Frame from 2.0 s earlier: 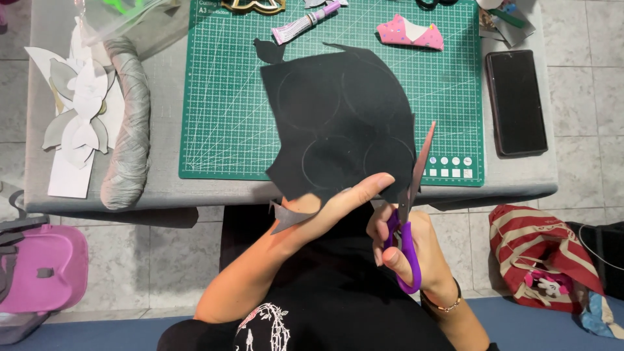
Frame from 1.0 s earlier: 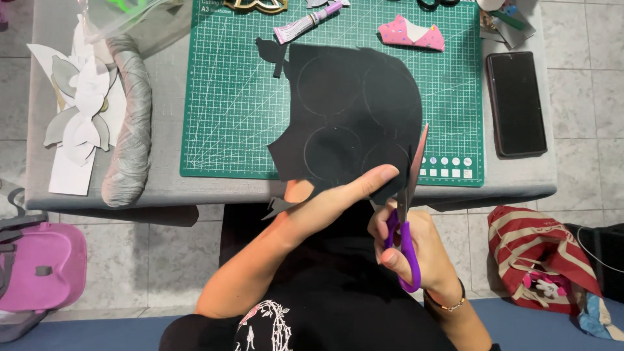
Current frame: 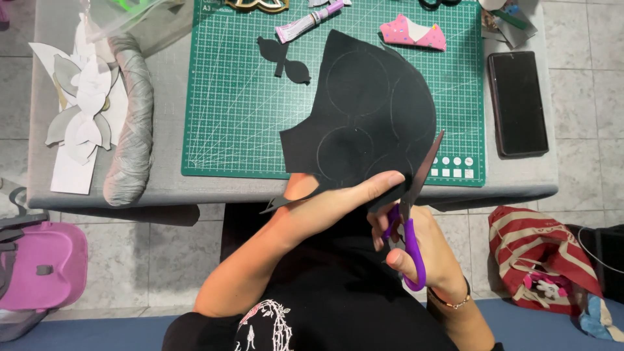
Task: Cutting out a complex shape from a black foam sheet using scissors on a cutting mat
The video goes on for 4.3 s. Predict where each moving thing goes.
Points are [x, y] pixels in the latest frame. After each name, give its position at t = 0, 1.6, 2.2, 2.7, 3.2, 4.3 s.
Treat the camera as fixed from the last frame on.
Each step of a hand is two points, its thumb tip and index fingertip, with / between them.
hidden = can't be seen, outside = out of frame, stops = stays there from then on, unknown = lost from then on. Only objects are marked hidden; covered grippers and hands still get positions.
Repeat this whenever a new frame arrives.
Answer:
black foam sheet with traced outlines: [366, 122] [380, 131] [380, 132] [378, 136] [368, 147] [393, 148]
purple-handled scissors: [406, 209] [414, 213] [417, 212] [420, 211] [411, 218] [418, 203]
left hand: [400, 170]/[388, 190] [372, 188]/[390, 193] [381, 214]/[387, 214] [379, 246]/[376, 230] [352, 173]/[365, 134] [396, 177]/[380, 160]
right hand: [393, 257]/[384, 235] [408, 264]/[406, 247] [397, 265]/[413, 247] [400, 261]/[416, 244] [399, 267]/[416, 251] [377, 237]/[383, 230]

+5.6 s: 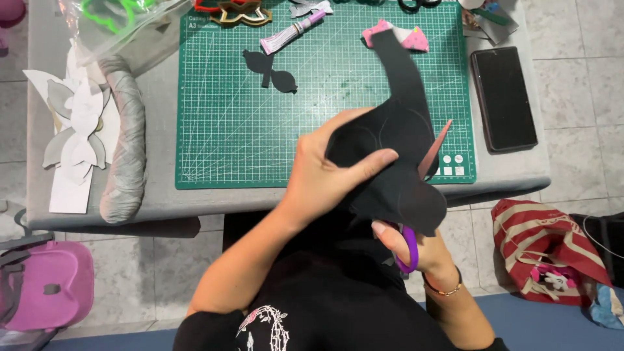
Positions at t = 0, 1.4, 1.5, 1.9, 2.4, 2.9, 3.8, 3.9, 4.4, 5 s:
black foam sheet with traced outlines: [388, 164] [386, 176] [388, 179] [386, 180] [382, 188] [377, 191] [367, 195] [364, 196] [366, 182] [369, 180]
purple-handled scissors: [413, 197] [412, 197] [414, 197] [416, 197] [417, 202] [416, 202] [413, 209] [412, 210] [412, 212] [408, 216]
left hand: [394, 154]/[381, 109] [385, 166]/[368, 123] [388, 170]/[373, 124] [386, 169]/[372, 124] [386, 179]/[378, 124] [382, 179]/[376, 122] [373, 186]/[382, 129] [372, 188]/[384, 129] [371, 192]/[387, 127] [379, 167]/[344, 178]
right hand: [376, 226]/[374, 216] [371, 230]/[370, 239] [371, 223]/[371, 235] [377, 237]/[384, 261] [383, 237]/[381, 247] [383, 240]/[393, 267] [397, 251]/[399, 273] [400, 255]/[395, 269] [400, 255]/[399, 259] [395, 262]/[398, 252]

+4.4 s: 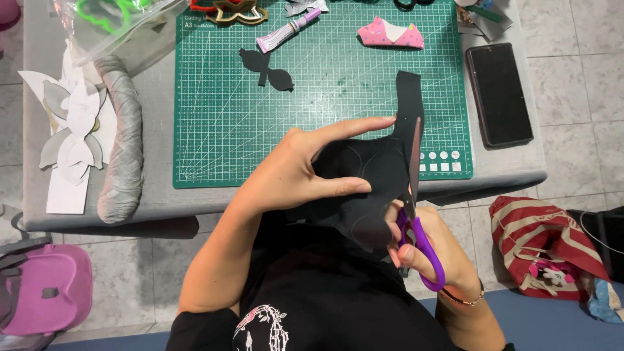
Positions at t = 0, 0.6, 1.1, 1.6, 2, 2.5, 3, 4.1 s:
black foam sheet with traced outlines: [365, 177] [368, 175] [371, 180] [367, 186] [365, 187] [363, 187] [374, 188] [371, 189]
purple-handled scissors: [411, 207] [407, 212] [408, 208] [409, 209] [413, 209] [415, 208] [414, 204] [410, 194]
left hand: [370, 188]/[385, 122] [378, 162]/[343, 174] [379, 167]/[364, 173] [380, 176]/[364, 185] [379, 176]/[358, 187] [378, 177]/[352, 187] [384, 171]/[382, 168] [381, 170]/[375, 168]
right hand: [400, 250]/[398, 254] [395, 257]/[398, 248] [396, 254]/[399, 243] [406, 260]/[403, 245] [404, 258]/[414, 245] [403, 258]/[420, 245] [395, 255]/[408, 243] [378, 235]/[388, 243]

